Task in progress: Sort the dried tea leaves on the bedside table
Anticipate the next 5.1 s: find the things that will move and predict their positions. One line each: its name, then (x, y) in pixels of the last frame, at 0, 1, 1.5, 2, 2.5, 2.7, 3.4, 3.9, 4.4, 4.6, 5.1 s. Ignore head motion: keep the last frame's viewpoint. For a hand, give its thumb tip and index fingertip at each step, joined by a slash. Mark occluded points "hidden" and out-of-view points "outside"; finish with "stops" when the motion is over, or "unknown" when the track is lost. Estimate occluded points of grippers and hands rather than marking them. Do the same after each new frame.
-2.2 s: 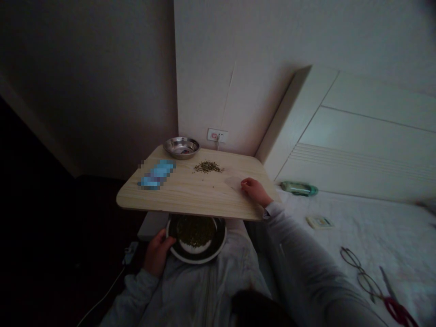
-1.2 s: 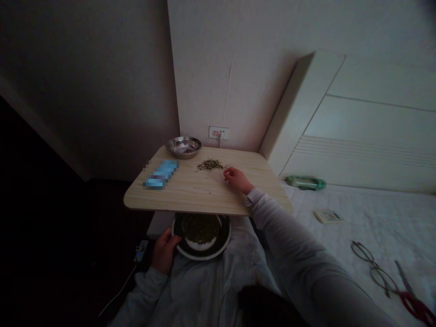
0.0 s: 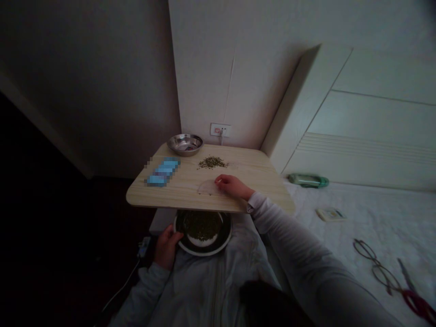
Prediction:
clear plastic scraper: (208, 188) (212, 193) (218, 198) (208, 193) (200, 199) (201, 203) (221, 172) (212, 161) (208, 163) (206, 162) (203, 166)
right hand: (219, 185)/(216, 184) (225, 192)/(222, 191) (230, 197)/(226, 196) (221, 191)/(217, 191) (210, 193)/(206, 192) (211, 199)/(207, 198) (229, 177)/(227, 175) (218, 160)/(218, 159) (213, 163)/(214, 163) (212, 163)/(213, 163) (210, 168)/(209, 168)

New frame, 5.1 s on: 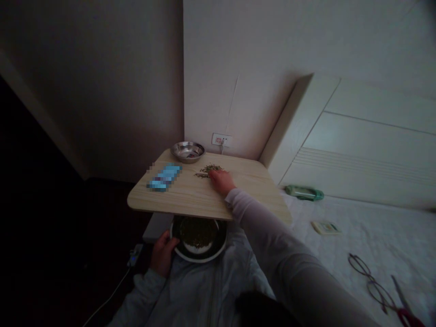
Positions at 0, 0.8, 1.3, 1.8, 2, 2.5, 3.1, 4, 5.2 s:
clear plastic scraper: (204, 174) (202, 183) (202, 172) (192, 178) (191, 180) (193, 186) (201, 191) (219, 174) (221, 197)
small bunch of dried tea leaves: (203, 176) (201, 185) (201, 187) (201, 187) (201, 187) (198, 187) (203, 192) (210, 190) (210, 190)
right hand: (211, 176)/(209, 175) (213, 190)/(210, 187) (210, 176)/(210, 175) (203, 181)/(199, 178) (204, 184)/(198, 181) (206, 189)/(200, 187) (212, 192)/(207, 191) (227, 179)/(224, 174) (233, 201)/(229, 196)

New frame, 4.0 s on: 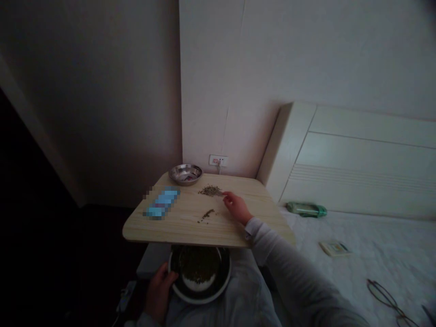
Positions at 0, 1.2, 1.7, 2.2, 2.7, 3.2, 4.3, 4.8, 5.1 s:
dark plate with white rim: (200, 272) (202, 267) (202, 266) (203, 268) (202, 265) (202, 266) (202, 266) (203, 263) (200, 267)
clear plastic scraper: (217, 194) (221, 219) (215, 226) (216, 226) (219, 215) (218, 218) (213, 224) (210, 230) (210, 229)
left hand: (178, 271)/(180, 262) (182, 268)/(185, 259) (182, 268)/(184, 261) (182, 269)/(184, 261) (182, 269)/(183, 263) (182, 269)/(183, 262) (182, 269)/(182, 263) (181, 269)/(182, 266) (179, 272)/(179, 271)
right hand: (226, 199)/(222, 194) (233, 223)/(229, 218) (228, 230)/(224, 225) (229, 229)/(224, 223) (231, 216)/(225, 210) (230, 218)/(224, 212) (226, 223)/(220, 218) (222, 231)/(216, 226) (221, 228)/(214, 223)

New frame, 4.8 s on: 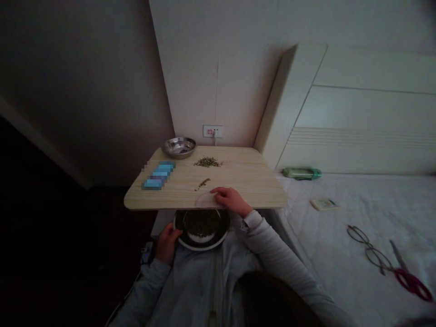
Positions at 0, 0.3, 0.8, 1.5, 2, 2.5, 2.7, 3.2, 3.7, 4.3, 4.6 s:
clear plastic scraper: (206, 200) (206, 199) (205, 183) (206, 183) (204, 187) (202, 189) (203, 190) (202, 190) (202, 191) (200, 195) (200, 195)
right hand: (217, 199)/(211, 196) (216, 196)/(209, 193) (217, 183)/(212, 178) (217, 182)/(212, 178) (216, 185)/(210, 180) (214, 186)/(209, 182) (214, 187)/(208, 183) (213, 187)/(208, 183) (213, 189)/(207, 185) (211, 191)/(205, 187) (211, 192)/(205, 187)

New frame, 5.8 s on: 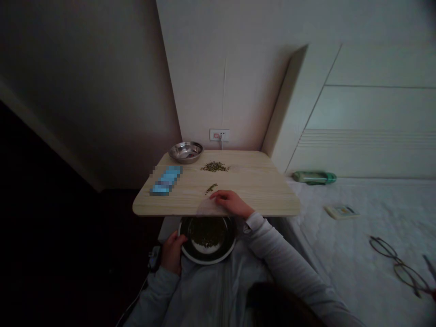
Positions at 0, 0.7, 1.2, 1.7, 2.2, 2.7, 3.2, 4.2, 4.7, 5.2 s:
clear plastic scraper: (207, 206) (223, 180) (221, 185) (221, 187) (223, 187) (222, 191) stops
right hand: (217, 201)/(211, 198) (233, 180)/(228, 175) (231, 183)/(226, 179) (231, 186)/(226, 182) (234, 184)/(229, 182) (232, 187)/(227, 186) stops

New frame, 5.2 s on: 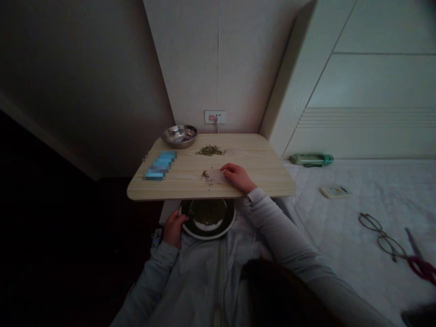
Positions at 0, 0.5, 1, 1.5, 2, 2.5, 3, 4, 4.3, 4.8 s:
clear plastic scraper: (216, 177) (215, 179) (215, 182) (213, 187) (215, 182) (215, 181) (214, 183) (214, 183) stops
right hand: (227, 173)/(221, 171) (226, 175)/(220, 173) (227, 178)/(221, 176) (225, 183)/(219, 181) (226, 179)/(221, 176) (226, 180)/(220, 176) (226, 180)/(220, 176) (226, 181)/(220, 178) stops

